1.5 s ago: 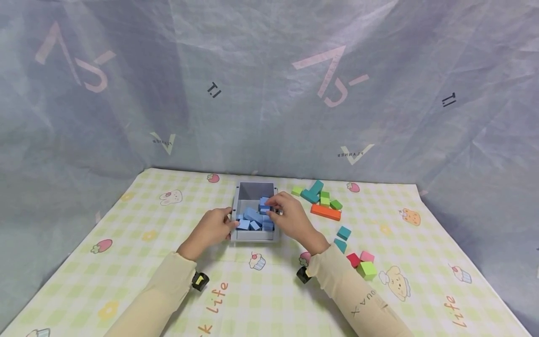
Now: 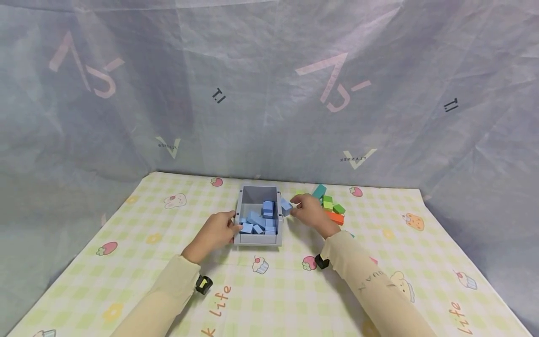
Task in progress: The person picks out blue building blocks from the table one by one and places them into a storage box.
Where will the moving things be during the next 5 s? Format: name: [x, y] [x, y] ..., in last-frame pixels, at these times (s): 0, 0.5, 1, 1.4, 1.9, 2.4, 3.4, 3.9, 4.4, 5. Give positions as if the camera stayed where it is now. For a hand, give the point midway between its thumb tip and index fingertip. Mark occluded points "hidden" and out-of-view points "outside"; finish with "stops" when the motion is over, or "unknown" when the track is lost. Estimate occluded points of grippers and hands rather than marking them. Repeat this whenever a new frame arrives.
light blue cube block: [286, 208] [285, 207] [286, 208] [295, 210] [293, 193] [262, 204] [263, 219] [263, 219] [264, 220] [268, 225]
right hand: [291, 207] [286, 208] [287, 209] [297, 210] [294, 194] [262, 209] [254, 218] [254, 219] [255, 216] [283, 190]

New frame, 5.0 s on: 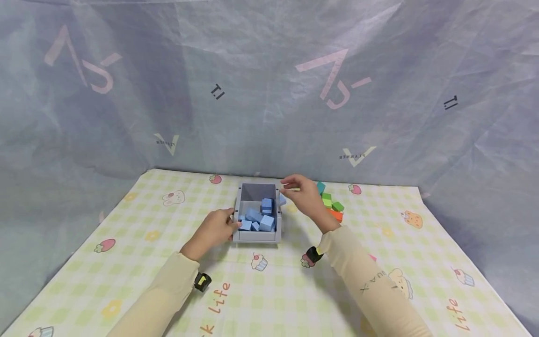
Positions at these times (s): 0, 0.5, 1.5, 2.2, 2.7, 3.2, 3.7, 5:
small light blue block: [283, 200] [283, 200] [282, 201] [289, 204] [300, 196] [295, 186] [264, 194] [256, 216]
right hand: [282, 187] [289, 199] [282, 202] [289, 205] [301, 196] [293, 185] [261, 195] [253, 207]

